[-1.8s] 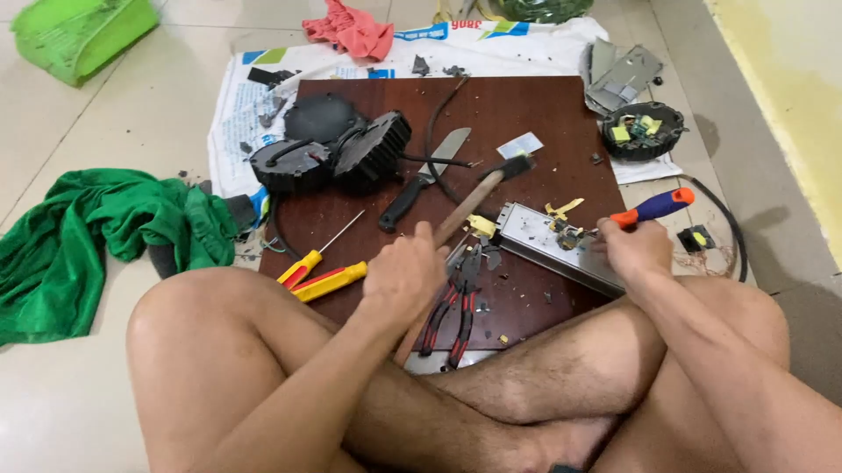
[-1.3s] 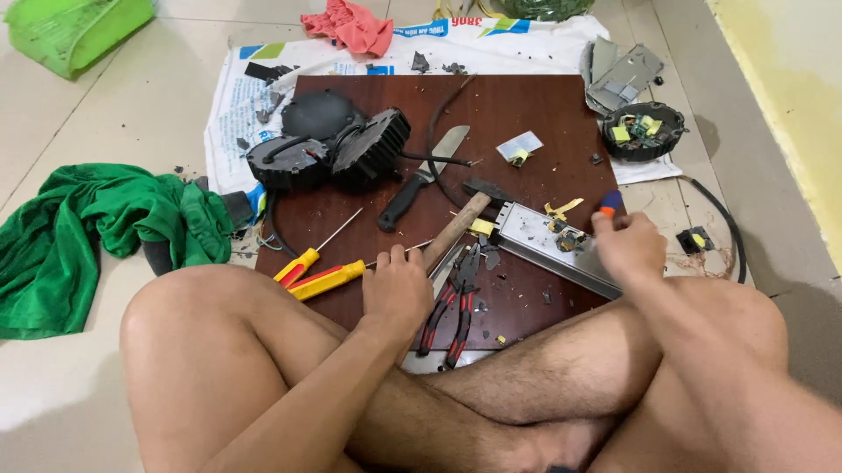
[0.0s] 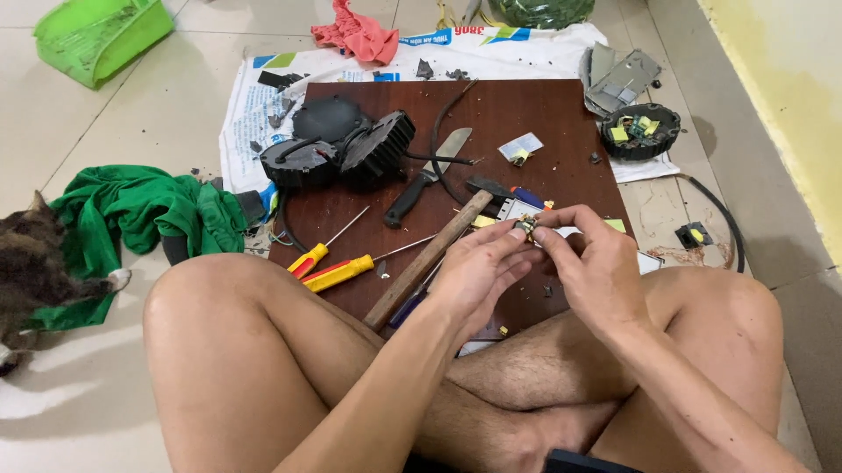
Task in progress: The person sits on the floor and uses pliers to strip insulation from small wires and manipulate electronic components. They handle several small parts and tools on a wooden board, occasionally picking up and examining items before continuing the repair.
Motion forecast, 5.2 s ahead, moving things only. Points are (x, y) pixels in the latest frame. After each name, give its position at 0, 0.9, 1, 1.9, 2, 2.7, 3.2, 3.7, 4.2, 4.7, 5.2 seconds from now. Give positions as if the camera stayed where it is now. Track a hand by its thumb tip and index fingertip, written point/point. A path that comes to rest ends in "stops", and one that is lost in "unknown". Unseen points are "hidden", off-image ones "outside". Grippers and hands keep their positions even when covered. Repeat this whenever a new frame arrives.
small black transformer bobbin: (526, 229) (520, 238) (523, 242) (510, 264) (507, 262) (506, 264) (516, 261) (517, 246) (518, 263) (472, 291) (481, 269)
copper wire strip with yellow tape: hidden hidden hidden (528, 253) (527, 250) (531, 251) (544, 241) (550, 234) (552, 243) (690, 210) (549, 249)
left hand: (520, 232)/(516, 224) (516, 233)/(507, 233) (517, 235)/(507, 236) (516, 243)/(514, 264) (512, 239)/(513, 261) (515, 257)/(521, 254) (534, 244)/(527, 254) (513, 231)/(521, 232) (531, 242)/(521, 242) (475, 274)/(485, 269) (494, 283)/(492, 274)
right hand: (547, 234)/(541, 224) (531, 246)/(533, 240) (536, 242)/(538, 241) (541, 249)/(527, 250) (544, 246)/(532, 247) (549, 242)/(540, 244) (560, 236)/(552, 236) (580, 233)/(573, 238) (592, 236)/(581, 235) (708, 214)/(704, 207) (585, 235)/(578, 241)

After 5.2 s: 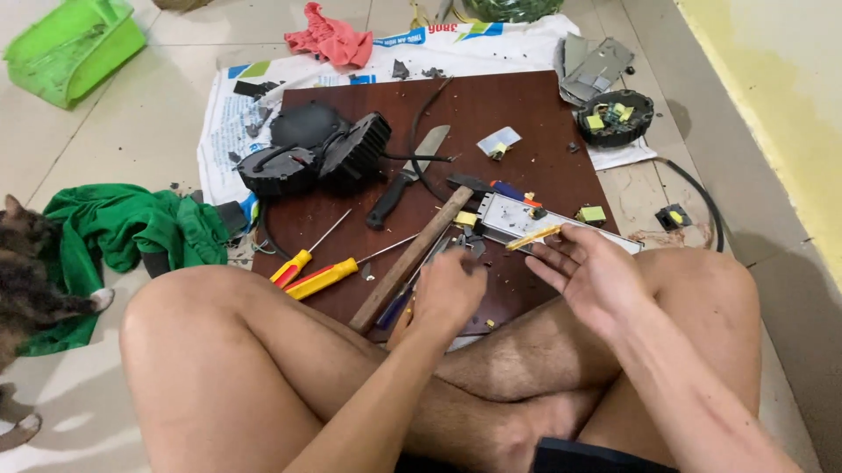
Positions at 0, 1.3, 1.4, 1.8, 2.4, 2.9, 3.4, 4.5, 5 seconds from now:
copper wire strip with yellow tape: (533, 238) (536, 233) (539, 233) (545, 229) (527, 239) (525, 244) (521, 251) (524, 258) (538, 243)
left hand: (481, 275)/(479, 266) (533, 248)/(533, 240) (536, 249)/(536, 240) (518, 247)/(518, 230) (520, 241)/(512, 232) (515, 237)/(511, 234) (515, 246)/(507, 243) (516, 265)/(504, 253) (514, 254)/(509, 251)
right hand: (568, 223)/(561, 229) (544, 231)/(538, 233) (549, 230)/(543, 228) (579, 220)/(573, 223) (534, 253)/(528, 247) (535, 257)/(526, 246) (535, 260)/(523, 252) (535, 271)/(522, 269) (560, 233)/(553, 235)

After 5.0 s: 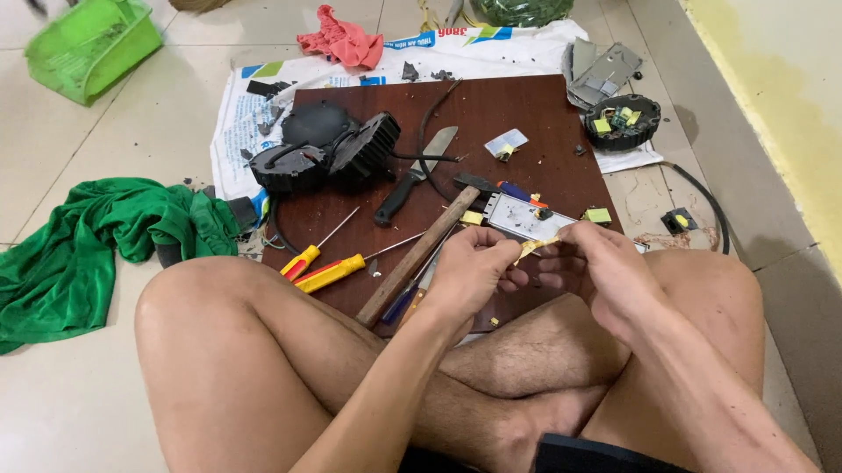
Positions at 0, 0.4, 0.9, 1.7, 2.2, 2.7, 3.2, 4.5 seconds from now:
copper wire strip with yellow tape: (541, 243) (574, 214) (516, 231) (530, 258) (537, 246) (532, 251) (528, 264) (550, 244)
left hand: (516, 253)/(511, 250) (458, 250)/(477, 252) (526, 233)/(518, 241) (525, 250)/(526, 252) (534, 259)/(531, 256) (525, 261)/(528, 270) (519, 246)/(527, 255) (482, 238)/(483, 223)
right hand: (562, 233)/(556, 235) (623, 216)/(610, 217) (538, 262)/(531, 255) (539, 240)/(530, 238) (541, 252)/(532, 249) (534, 256)/(525, 264) (541, 249)/(527, 262) (572, 222)/(565, 222)

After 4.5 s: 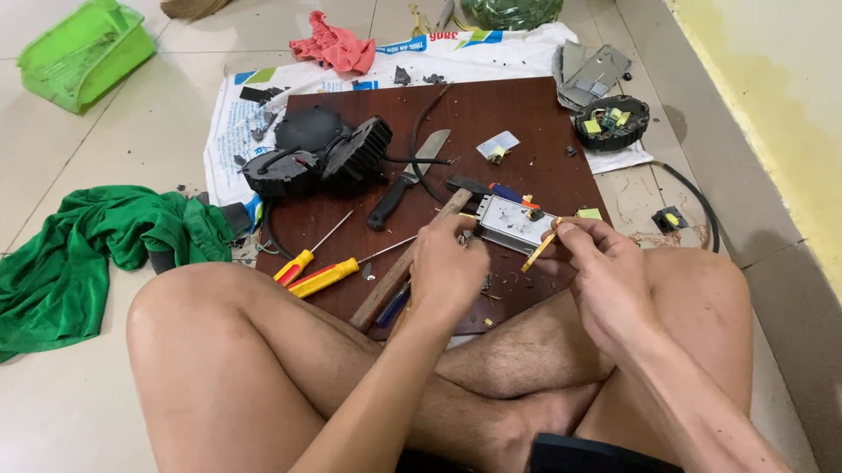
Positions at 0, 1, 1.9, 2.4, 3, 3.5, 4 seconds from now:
copper wire strip with yellow tape: (542, 246) (533, 244) (525, 254) (528, 249) (524, 231) (525, 252) (537, 255)
left hand: (475, 241)/(476, 226) (523, 243)/(518, 233) (522, 256)/(516, 254) (523, 240)/(514, 251) (512, 237)/(521, 254) (526, 238)/(522, 243) (526, 244)/(522, 241)
right hand: (563, 223)/(556, 224) (545, 237)/(532, 245) (534, 265)/(516, 261) (540, 262)/(532, 251) (535, 257)/(523, 250) (527, 268)/(520, 256) (562, 231)/(549, 236)

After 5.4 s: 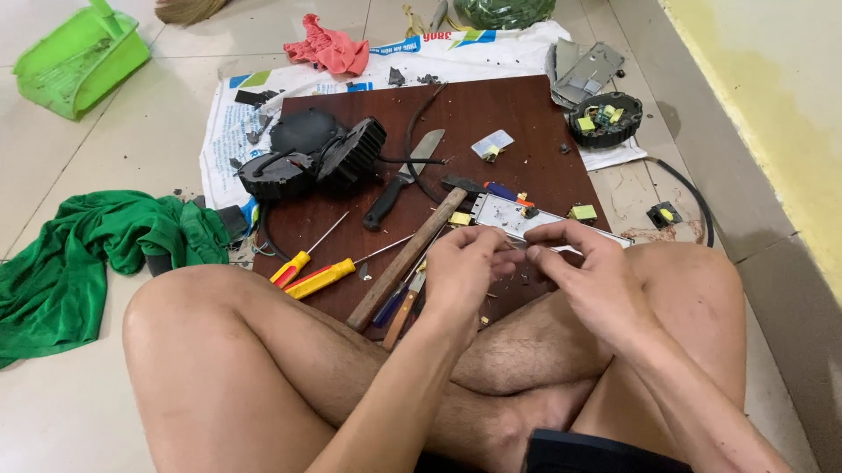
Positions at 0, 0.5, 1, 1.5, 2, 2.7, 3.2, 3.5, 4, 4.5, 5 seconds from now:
copper wire strip with yellow tape: (518, 240) (522, 245) (513, 234) (513, 237) (522, 227) (535, 239) (536, 234) (534, 233) (532, 231) (539, 234) (527, 251)
left hand: (501, 238)/(501, 236) (506, 240)/(497, 229) (483, 232)/(472, 226) (486, 239)/(475, 236) (487, 236)/(473, 198) (531, 233)/(540, 234) (509, 213)/(513, 215) (523, 240)/(528, 233) (523, 235)/(528, 233) (527, 234)/(533, 231) (523, 234)/(534, 239)
right hand: (533, 255)/(529, 238) (543, 230)/(537, 251) (554, 234)/(539, 238) (555, 227)/(538, 237) (564, 219)/(545, 228) (532, 246)/(528, 253) (552, 228)/(536, 232) (551, 228)/(533, 236) (539, 230)/(532, 231) (545, 227)/(536, 226) (548, 229)/(541, 230)

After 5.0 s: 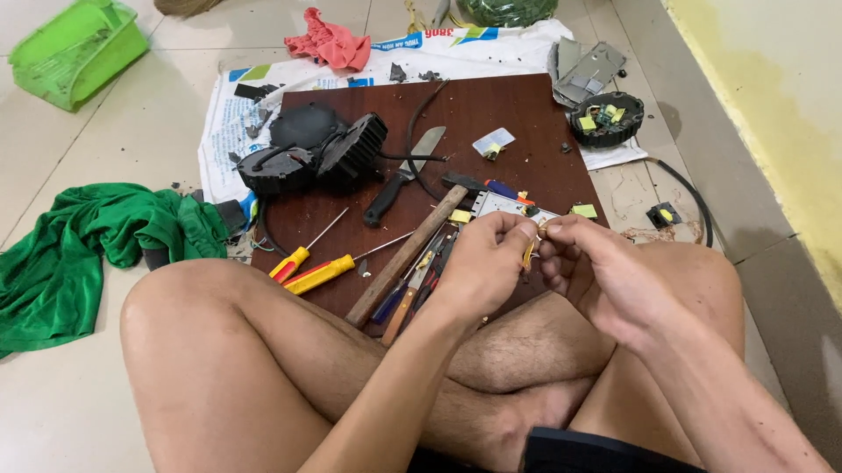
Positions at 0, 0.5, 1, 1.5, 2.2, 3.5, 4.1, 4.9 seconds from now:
copper wire strip with yellow tape: (531, 248) (530, 250) (512, 234) (504, 229) (486, 239) (515, 247) (546, 244) (567, 210)
left hand: (528, 231)/(539, 237) (519, 225)/(523, 228) (483, 214)/(486, 220) (466, 208)/(475, 214) (470, 199)/(478, 201) (507, 214)/(505, 207) (539, 217)/(539, 206) (512, 201)/(508, 196)
right hand: (554, 227)/(546, 228) (543, 233)/(536, 234) (537, 238)/(530, 246) (549, 241)/(537, 247) (501, 244)/(494, 272) (522, 228)/(504, 242) (541, 231)/(539, 233) (558, 216)/(546, 223)

